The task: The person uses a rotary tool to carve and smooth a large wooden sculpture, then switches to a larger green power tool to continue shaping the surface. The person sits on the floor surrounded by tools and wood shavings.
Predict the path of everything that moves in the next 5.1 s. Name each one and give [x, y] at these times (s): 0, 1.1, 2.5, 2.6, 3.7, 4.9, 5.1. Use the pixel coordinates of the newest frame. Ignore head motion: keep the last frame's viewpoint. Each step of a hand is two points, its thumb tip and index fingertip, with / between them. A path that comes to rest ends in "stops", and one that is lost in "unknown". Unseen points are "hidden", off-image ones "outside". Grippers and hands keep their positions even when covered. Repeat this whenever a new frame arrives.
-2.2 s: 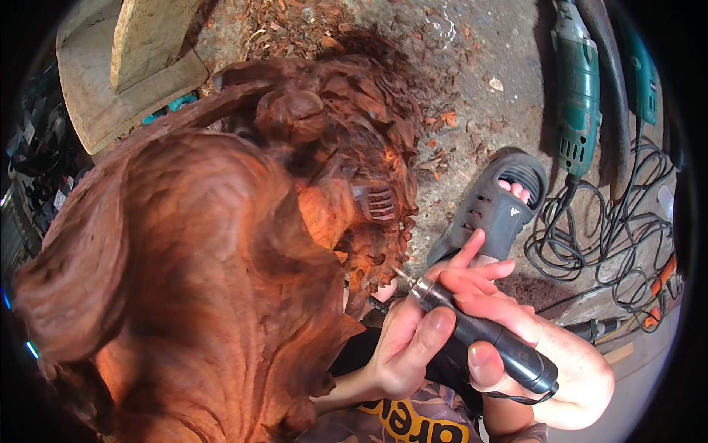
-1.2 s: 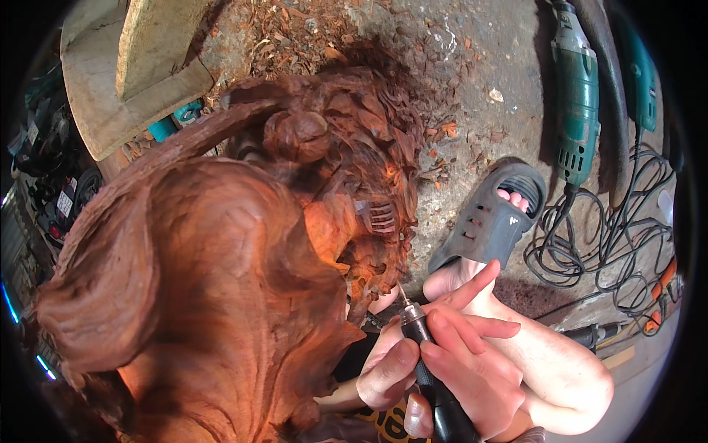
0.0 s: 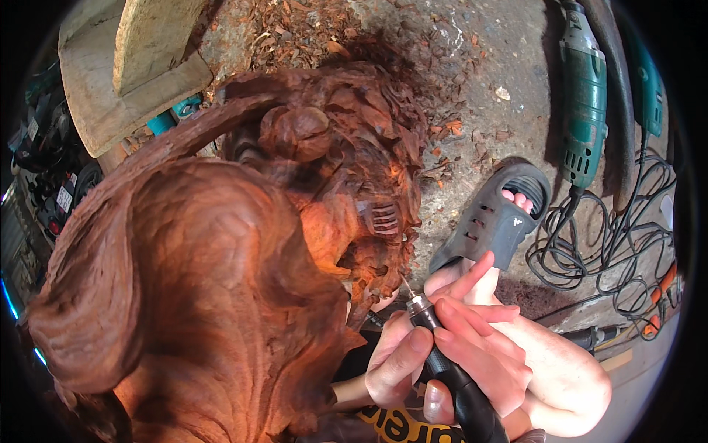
black handheld rotary carving tool: [456, 377] [459, 364] [411, 323] [411, 323] [437, 341] [519, 434] [523, 389]
left hand: [404, 335]/[486, 296] [458, 372]/[482, 354] [402, 299]/[418, 307] [402, 298]/[418, 307] [444, 306]/[439, 278] [435, 413]/[529, 356] [444, 374]/[527, 296]
right hand: [400, 351]/[423, 305] [487, 363]/[489, 332] [405, 351]/[410, 306] [406, 351]/[411, 306] [438, 355]/[440, 310] [479, 438]/[467, 417] [485, 408]/[472, 351]

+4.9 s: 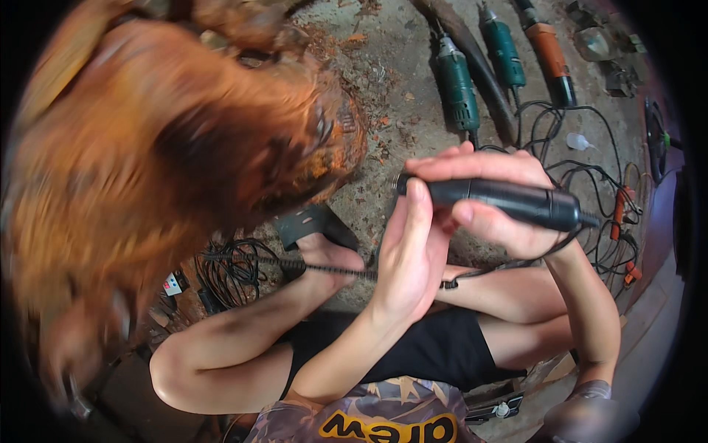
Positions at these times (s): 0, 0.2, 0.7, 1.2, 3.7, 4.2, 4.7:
black handheld rotary carving tool: [492, 199] [465, 173] [440, 139] [436, 134] [483, 309] [443, 310] [385, 326]
large reddish-brown wooden sculpture: [183, 150] [183, 150] [183, 150] [183, 150] hidden hidden [245, 141]
left hand: [406, 180]/[448, 149] [400, 162]/[435, 141] [381, 145]/[412, 132] [377, 143]/[408, 134] unknown
right hand: [462, 212]/[428, 171] [447, 190]/[413, 160] [430, 154]/[394, 145] [421, 142]/[390, 140] [473, 309]/[478, 258] [435, 318]/[428, 261] [369, 336]/[363, 277]

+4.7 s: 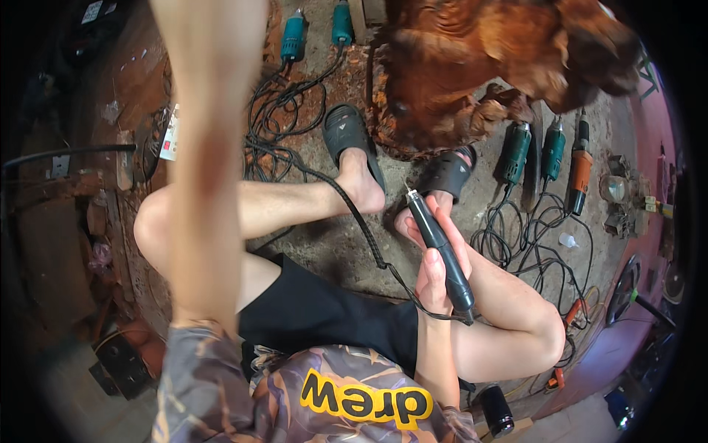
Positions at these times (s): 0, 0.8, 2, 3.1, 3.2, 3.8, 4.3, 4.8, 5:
black handheld rotary carving tool: [440, 253] [415, 178] [409, 160] [412, 157] [413, 158] [414, 160] [412, 159] [409, 159] [406, 158]
right hand: [429, 253]/[438, 208] [403, 159]/[411, 141] [398, 137]/[398, 129] [398, 138]/[400, 126] [399, 138]/[399, 126] [400, 136]/[403, 124] [391, 133]/[397, 119] [384, 133]/[395, 120] [382, 131]/[393, 119]

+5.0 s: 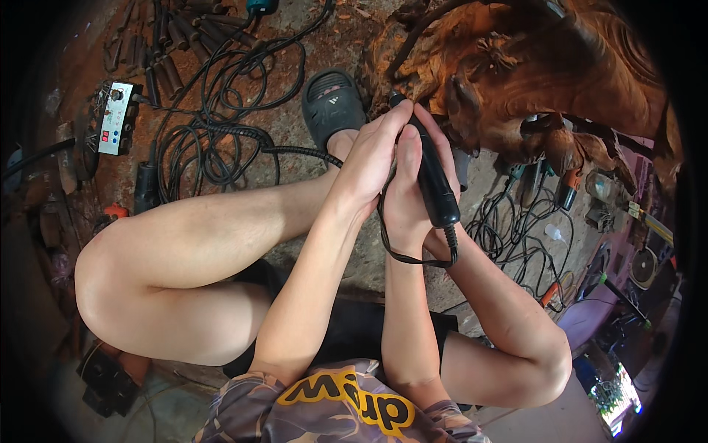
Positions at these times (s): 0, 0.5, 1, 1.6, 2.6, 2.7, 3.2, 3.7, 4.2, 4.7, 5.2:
black handheld rotary carving tool: [428, 162] [420, 163] [411, 164] [414, 165] [414, 169] [413, 170] [411, 170] [413, 169] [442, 167] [429, 159] [423, 160]
left hand: [394, 102]/[406, 116] [390, 100]/[415, 121] [385, 97]/[415, 117] [388, 100]/[414, 119] [385, 110]/[419, 128] [385, 110]/[418, 129] [382, 107]/[417, 126] [382, 106]/[416, 120] [414, 120]/[428, 119] [425, 127]/[420, 137] [417, 116]/[400, 134]
right hand: [407, 129]/[416, 109] [397, 134]/[411, 113] [383, 136]/[409, 109] [390, 141]/[413, 112] [394, 149]/[414, 119] [393, 148]/[413, 119] [387, 146]/[410, 117] [396, 142]/[414, 115] [429, 147]/[435, 124] [440, 150]/[424, 119] [429, 144]/[412, 115]

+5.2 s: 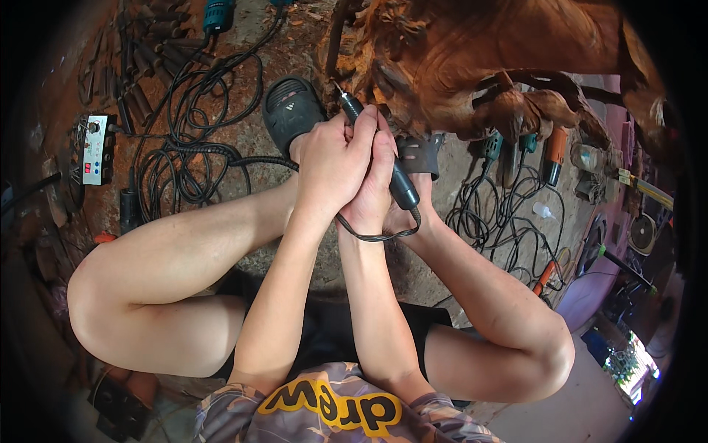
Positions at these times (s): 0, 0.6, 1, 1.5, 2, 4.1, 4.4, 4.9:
black handheld rotary carving tool: [384, 153] [381, 149] [384, 148] [389, 146] [388, 153] [355, 150] [359, 146] [362, 146]
left hand: [369, 109]/[358, 131] [369, 107]/[354, 128] [372, 107]/[356, 130] [374, 105]/[359, 132] [374, 108]/[361, 136] [349, 111]/[356, 132] [351, 107]/[360, 127] [354, 106]/[362, 127]
right hand: [386, 135]/[368, 110] [383, 131]/[366, 112] [387, 132]/[369, 110] [393, 128]/[372, 108] [385, 136]/[380, 111] [347, 172]/[356, 141] [352, 168]/[360, 137] [356, 167]/[363, 136]

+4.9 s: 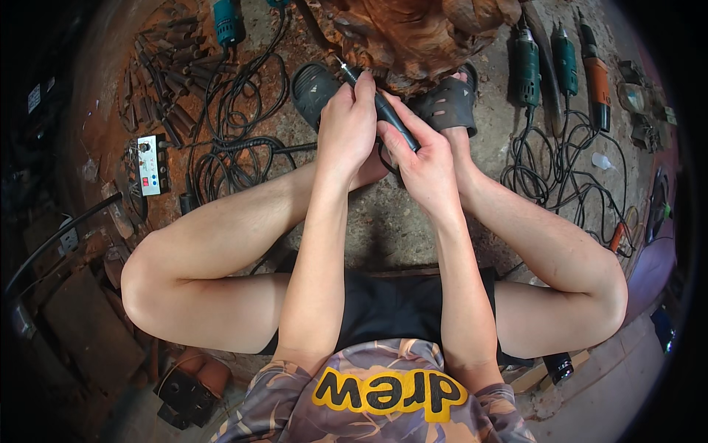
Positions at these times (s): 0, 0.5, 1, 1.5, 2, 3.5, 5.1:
black handheld rotary carving tool: [384, 109] [382, 108] [375, 115] [377, 117] [367, 119] [447, 228] [525, 217]
large reddish-brown wooden sculpture: [415, 31] [415, 31] [415, 31] [415, 31] [415, 31] outside outside
left hand: [363, 72]/[382, 91] [362, 71]/[381, 93] [360, 81]/[376, 100] [358, 83]/[374, 99] [354, 84]/[370, 102] unknown
right hand: [381, 129]/[383, 99] [376, 131]/[381, 100] [370, 139]/[382, 102] [371, 140]/[382, 105] [363, 142]/[376, 108] [446, 262]/[449, 217] [534, 239]/[532, 199]

